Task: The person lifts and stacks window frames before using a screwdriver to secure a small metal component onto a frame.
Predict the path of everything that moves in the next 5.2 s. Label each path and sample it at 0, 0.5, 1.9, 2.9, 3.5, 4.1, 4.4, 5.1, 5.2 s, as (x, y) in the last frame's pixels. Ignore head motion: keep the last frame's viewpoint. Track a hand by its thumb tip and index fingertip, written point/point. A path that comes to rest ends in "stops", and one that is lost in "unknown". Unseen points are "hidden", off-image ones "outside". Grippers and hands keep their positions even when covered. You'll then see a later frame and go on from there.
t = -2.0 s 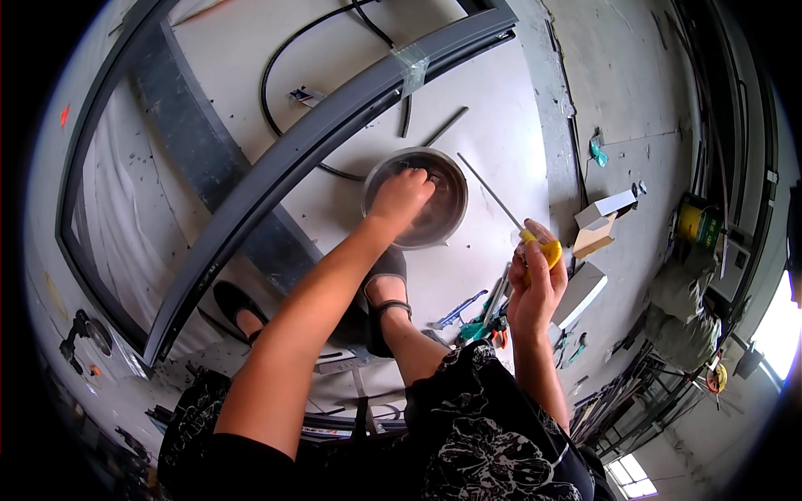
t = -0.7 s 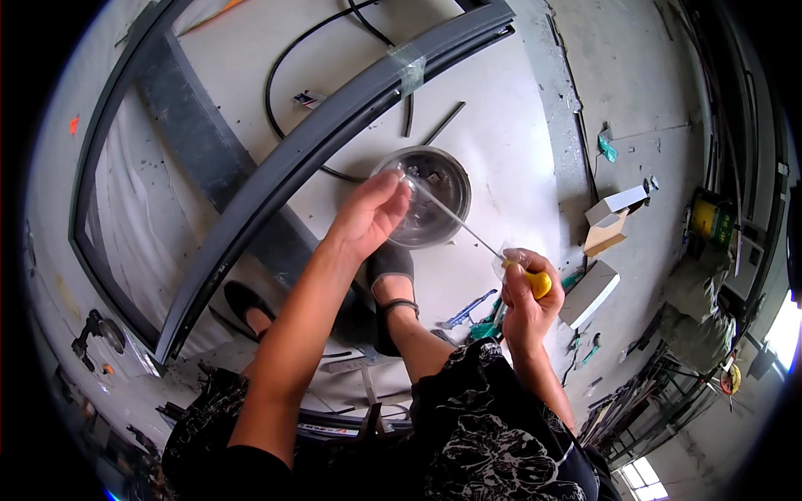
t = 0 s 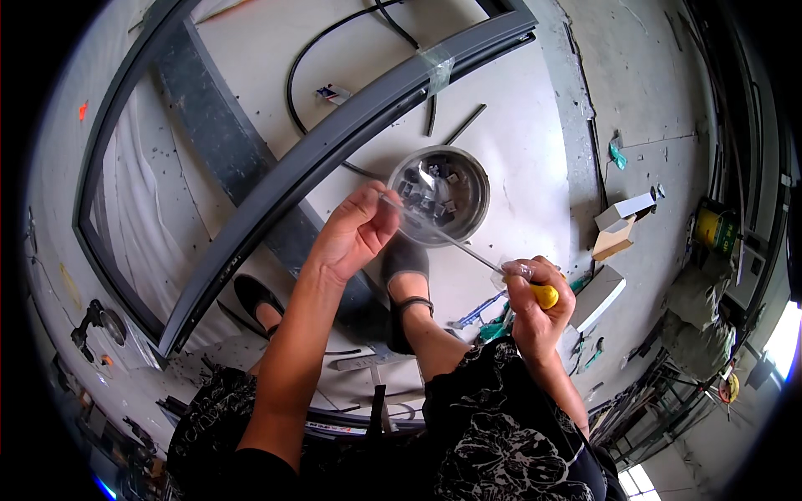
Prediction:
yellow T-handle hex screwdriver: (526, 286) (500, 305) (432, 251) (332, 326) (290, 431) (247, 363) (275, 338) (304, 297) (297, 288)
gray metal window handle: hidden hidden hidden (465, 345) hidden (249, 341) (213, 351) stops
left hand: (368, 193)/(378, 188) (361, 194)/(369, 189) (366, 213)/(380, 215) (216, 346)/(230, 326) (214, 443)/(219, 428) (206, 371)/(209, 363) (233, 341)/(239, 333) (275, 314)/(293, 301) (289, 311)/(307, 301)
right hand: (507, 282)/(508, 271) (480, 290)/(483, 280) (492, 284)/(502, 272) (455, 339)/(463, 329) (741, 295)/(765, 203) (290, 295)/(310, 276) (301, 286)/(314, 266) (308, 302)/(297, 290) (300, 289)/(289, 278)

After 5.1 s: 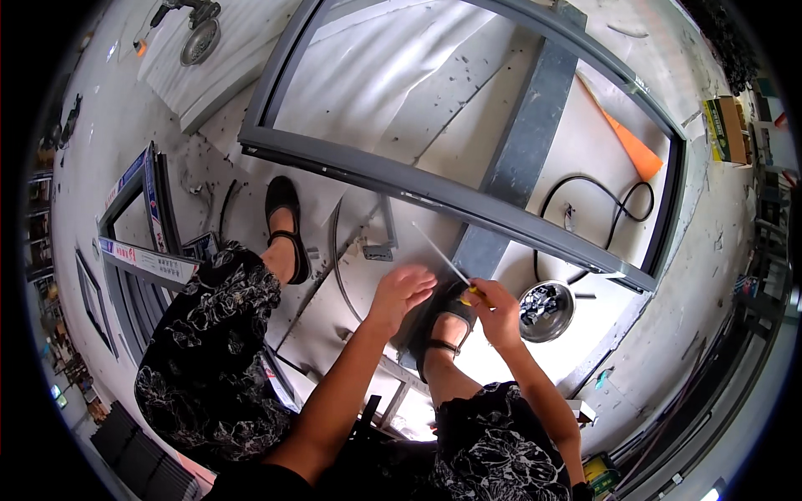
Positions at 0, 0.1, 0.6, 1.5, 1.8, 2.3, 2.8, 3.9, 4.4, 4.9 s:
yellow T-handle hex screwdriver: (471, 291) (480, 284) (482, 208) (478, 200) (481, 202) (475, 202) (474, 203) (493, 211) (522, 305) (517, 310)
gray metal window handle: (383, 243) (383, 243) (391, 227) (406, 202) (421, 156) (440, 211) (447, 161) (436, 166) stops
left hand: (414, 267)/(421, 271) (396, 268)/(402, 274) (376, 249)/(384, 248) (404, 213)/(398, 213) (422, 204)/(413, 203) (420, 209)/(414, 205) (421, 205)/(420, 201) (396, 204)/(413, 198) (410, 194)/(432, 188) (409, 193)/(432, 186)
right hand: (470, 296)/(473, 282) (481, 286)/(485, 274) (478, 211)/(481, 199) (472, 202)/(473, 199) (475, 204)/(476, 200) (469, 203)/(471, 202) (468, 207)/(470, 202) (488, 219)/(490, 209) (515, 309)/(523, 296) (511, 314)/(517, 303)

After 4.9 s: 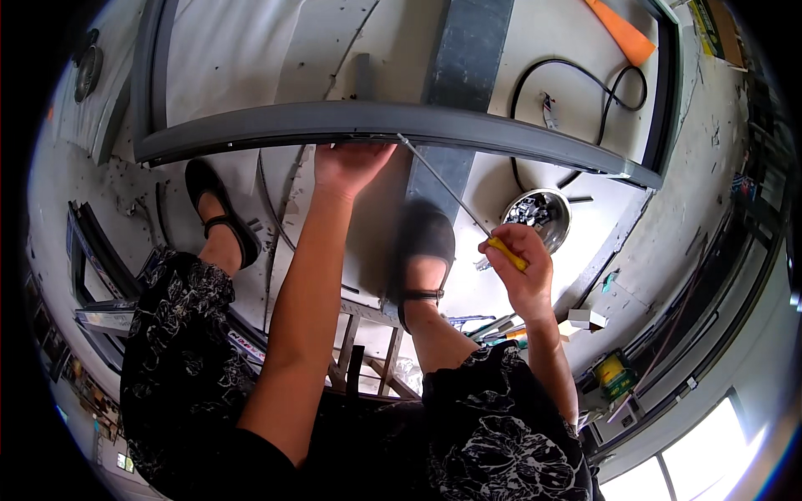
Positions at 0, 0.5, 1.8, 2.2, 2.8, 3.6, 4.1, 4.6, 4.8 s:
yellow T-handle hex screwdriver: (497, 244) (497, 244) (487, 233) (483, 231) (488, 228) (485, 224) (484, 220) (468, 212) (481, 223)
right hand: (491, 251)/(497, 235) (488, 251)/(497, 236) (478, 236)/(487, 224) (478, 233)/(485, 221) (481, 232)/(488, 219) (481, 229)/(486, 216) (479, 224)/(484, 211) (464, 214)/(470, 200) (475, 223)/(483, 212)

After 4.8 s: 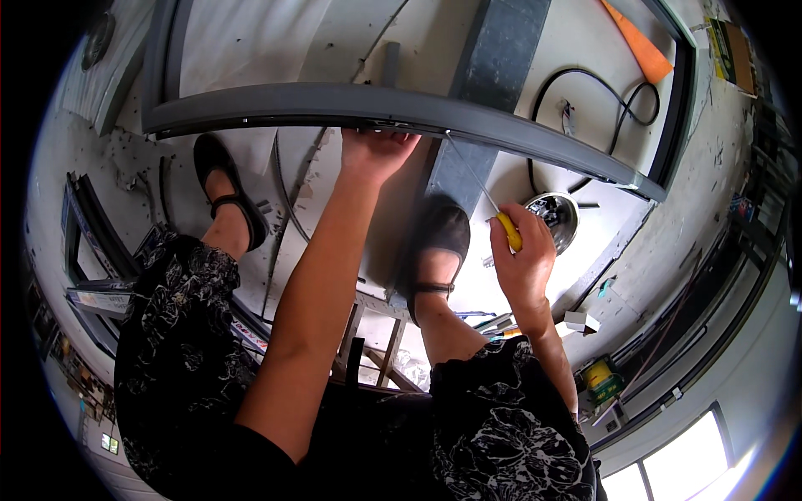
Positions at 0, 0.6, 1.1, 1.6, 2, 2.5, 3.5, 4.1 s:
yellow T-handle hex screwdriver: (506, 222) (526, 233) (542, 241) (470, 232) (497, 242) stops
right hand: (498, 221)/(507, 211) (516, 232)/(525, 223) (531, 238)/(540, 230) (469, 244)/(469, 230) (509, 149)/(519, 155) (512, 143)/(516, 150) (446, 127)/(467, 136) (457, 131)/(467, 140)

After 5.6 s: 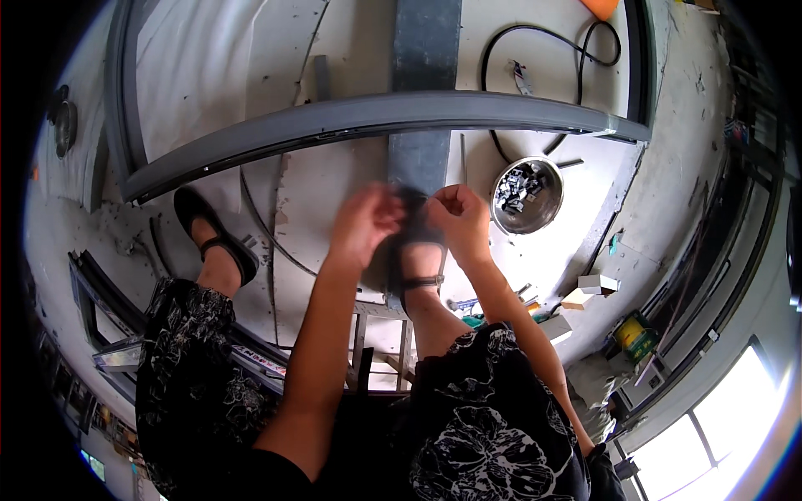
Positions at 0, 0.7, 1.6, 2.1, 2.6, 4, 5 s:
yellow T-handle hex screwdriver: (465, 179) (464, 223) (508, 244) (534, 274) (498, 276) (498, 209) (484, 182)
left hand: (365, 187)/(383, 191) (398, 184)/(402, 172) (375, 159)/(379, 163) (369, 161)/(377, 163) (362, 168)/(371, 170) (304, 126)/(320, 114) (302, 125)/(318, 116)
right hand: (426, 203)/(429, 201) (470, 232)/(467, 215) (509, 277)/(506, 249) (504, 262)/(506, 249) (475, 262)/(483, 251) (495, 200)/(483, 197) (468, 169)/(462, 168)

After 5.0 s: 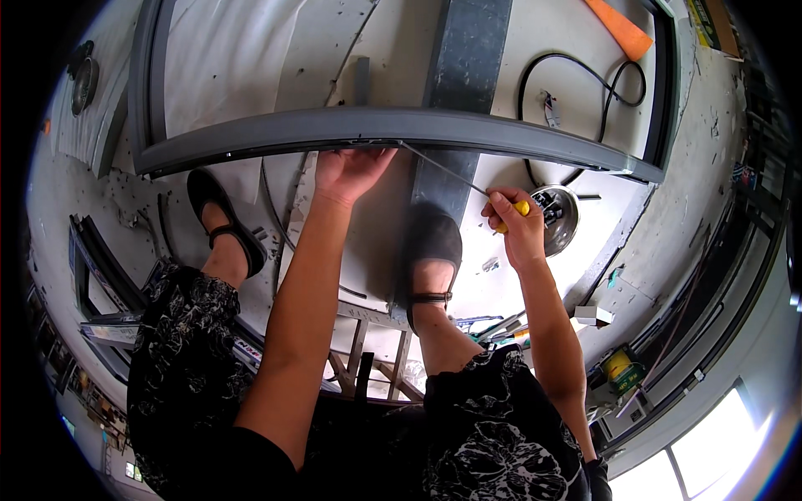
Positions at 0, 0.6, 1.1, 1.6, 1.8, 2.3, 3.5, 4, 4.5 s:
yellow T-handle hex screwdriver: (509, 209) (462, 184) (388, 150) (399, 182) (406, 151) (391, 183) (418, 159) (416, 172) (432, 160)
right hand: (496, 195)/(490, 193) (406, 215)/(407, 198) (386, 175)/(402, 155) (425, 182)/(408, 131) (437, 171)/(403, 122) (446, 195)/(406, 153) (445, 201)/(417, 147) (440, 193)/(415, 132) (458, 203)/(434, 151)

